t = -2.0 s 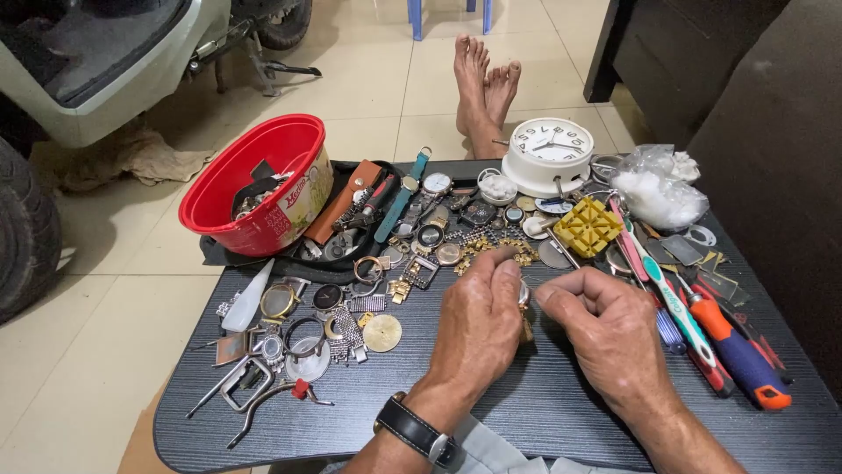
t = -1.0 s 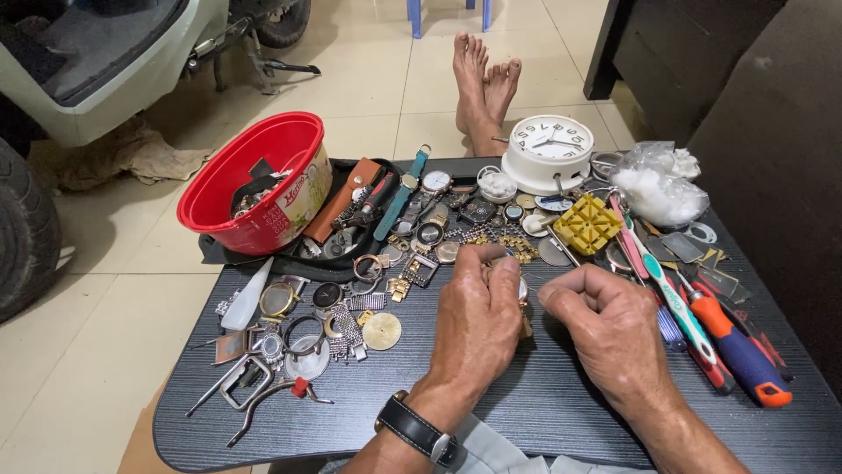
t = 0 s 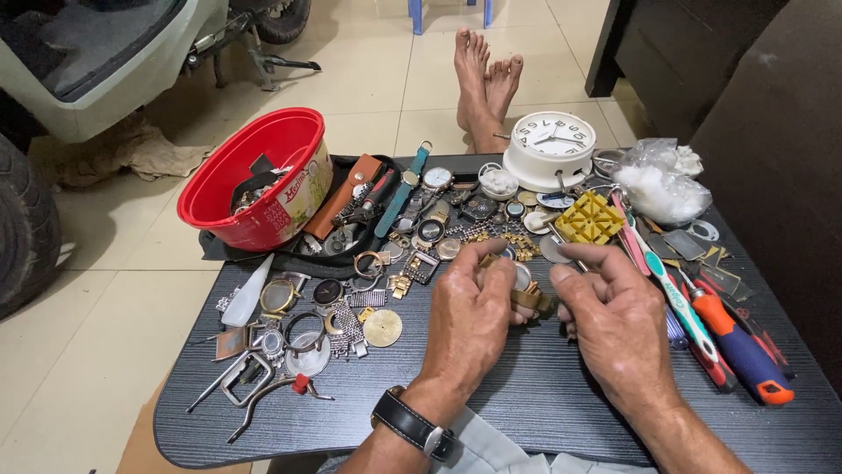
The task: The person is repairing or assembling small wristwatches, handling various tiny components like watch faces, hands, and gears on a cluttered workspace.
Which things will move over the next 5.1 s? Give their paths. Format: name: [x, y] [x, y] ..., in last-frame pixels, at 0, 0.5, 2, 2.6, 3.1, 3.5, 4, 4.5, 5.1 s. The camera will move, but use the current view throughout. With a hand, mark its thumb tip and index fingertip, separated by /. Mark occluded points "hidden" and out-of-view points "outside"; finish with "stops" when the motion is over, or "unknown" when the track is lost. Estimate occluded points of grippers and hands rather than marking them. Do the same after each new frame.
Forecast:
small silver screwdriver: [579, 266] hidden [568, 270] [569, 274] [570, 271] [571, 274] [573, 272] [569, 276] [565, 281]
left hand: [510, 267]/[508, 244] [509, 249]/[512, 277] [509, 260]/[513, 271] [508, 261]/[512, 277] [509, 264]/[514, 269] [514, 268]/[519, 263] [515, 270]/[520, 263] [514, 267]/[510, 254] [513, 266]/[515, 261]
right hand: [559, 278]/[559, 259] [530, 293]/[524, 271] [567, 275]/[549, 265] [552, 278]/[541, 285] [551, 277]/[540, 287] [550, 278]/[541, 285] [555, 274]/[547, 283] [549, 280]/[538, 287] [545, 287]/[536, 289]

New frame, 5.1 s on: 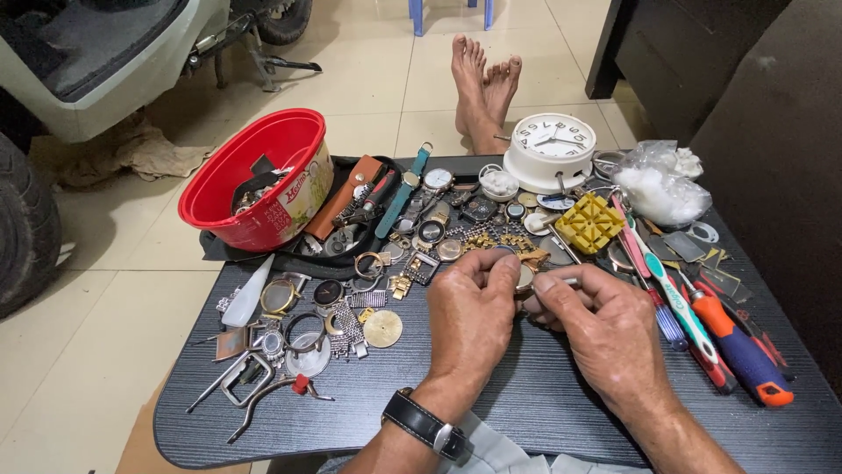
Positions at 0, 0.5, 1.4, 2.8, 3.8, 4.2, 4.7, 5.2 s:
right hand: [544, 287]/[535, 290] [547, 286]/[538, 284] [550, 283]/[539, 286] [544, 285]/[538, 283] [549, 280]/[541, 283] [548, 282]/[542, 283] [554, 280]/[547, 279] [556, 278]/[549, 277]

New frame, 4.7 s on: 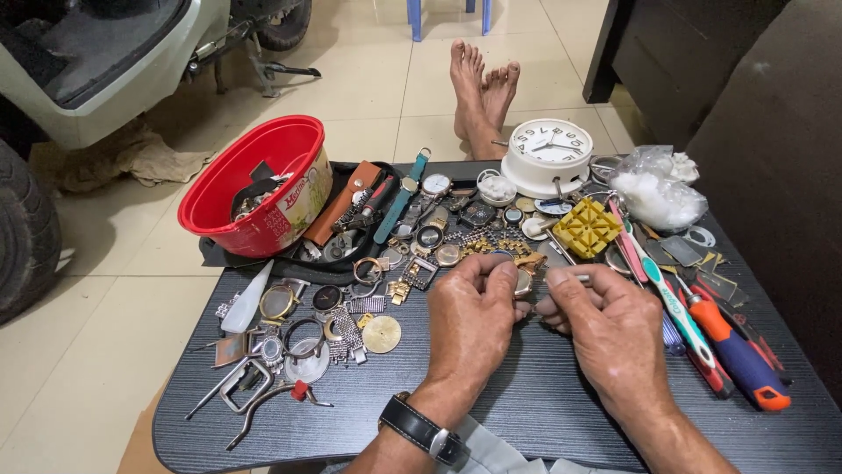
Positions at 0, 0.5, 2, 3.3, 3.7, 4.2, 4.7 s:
left hand: [515, 273]/[516, 266] [516, 274]/[517, 264] [542, 287]/[533, 272] [528, 288]/[528, 264] [529, 294]/[529, 263] [530, 296]/[530, 261] [536, 294]/[535, 267]

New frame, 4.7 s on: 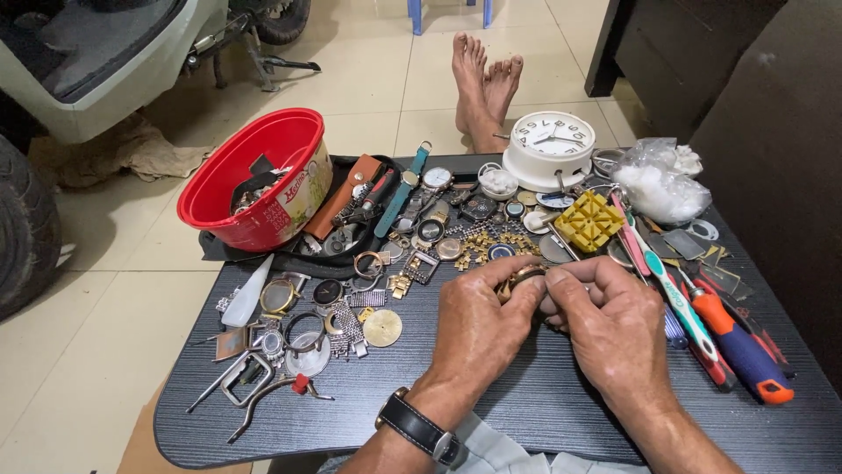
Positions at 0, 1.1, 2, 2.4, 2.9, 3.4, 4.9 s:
left hand: [535, 288]/[535, 262] [538, 293]/[539, 275] [531, 297]/[531, 258] [522, 286]/[524, 253] [547, 294]/[534, 262] [522, 280]/[520, 249] [520, 290]/[521, 248]
right hand: [554, 281]/[551, 285] [570, 276]/[565, 278] [552, 286]/[547, 291] [573, 278]/[559, 260] [554, 281]/[548, 285] [551, 291]/[546, 294] [545, 287]/[544, 284]

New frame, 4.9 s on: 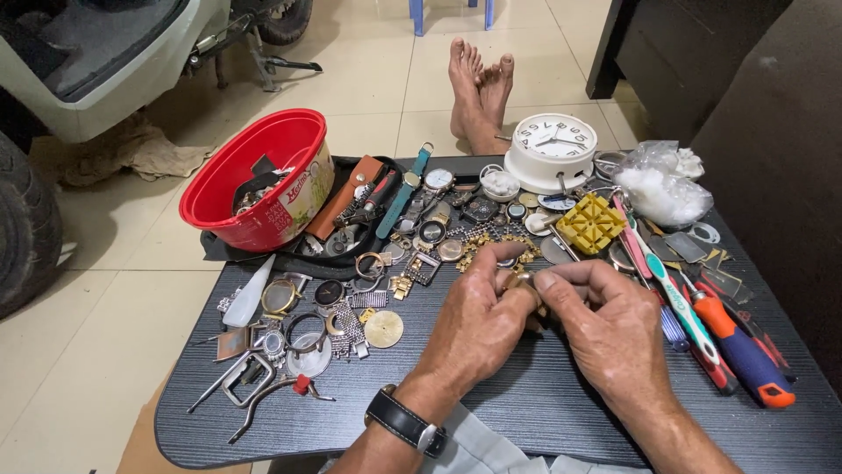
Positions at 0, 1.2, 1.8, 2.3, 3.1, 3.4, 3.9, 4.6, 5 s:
small silver screwdriver: hidden [543, 303] [553, 289] [562, 278] stops
left hand: [522, 291]/[522, 249] [508, 259]/[519, 268] [509, 263]/[507, 287] [505, 265]/[501, 240] [514, 281]/[515, 241] [518, 287]/[510, 240] [510, 271]/[509, 249] [528, 263]/[520, 276] [520, 267]/[522, 278]
right hand: [546, 288]/[546, 285] [558, 284]/[568, 276] [513, 309]/[516, 280] [524, 301]/[543, 259] [530, 295]/[533, 261] [543, 286]/[551, 274] [547, 283]/[522, 312] [527, 287]/[532, 279] [536, 276]/[532, 283]

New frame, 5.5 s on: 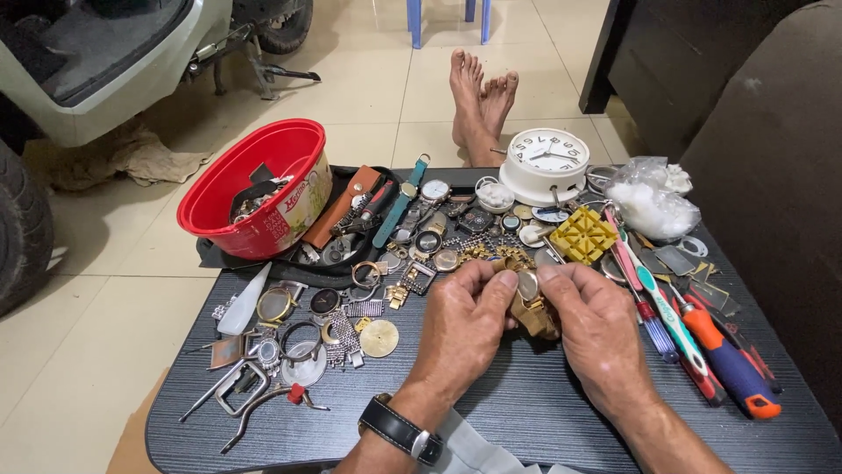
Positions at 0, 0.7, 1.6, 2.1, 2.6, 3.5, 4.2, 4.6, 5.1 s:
gold wristwatch with metal band: [529, 292] [516, 290] [492, 268] [501, 269] [494, 263] [503, 266] stops
yellow plastic watch holder block: [583, 236] [583, 236] [583, 236] [583, 238] [655, 239] stops
left hand: [512, 285]/[516, 282] [502, 282]/[499, 242] [489, 272]/[498, 267] [506, 270]/[508, 276] [501, 273]/[503, 263] [509, 285]/[510, 267] stops
right hand: [547, 277]/[531, 285] [534, 287]/[521, 297] [572, 281]/[573, 273] [564, 264]/[610, 209] [647, 261]/[685, 228] [627, 278]/[648, 276] [613, 281]/[638, 288] [607, 280]/[632, 301] [629, 280]/[645, 296]

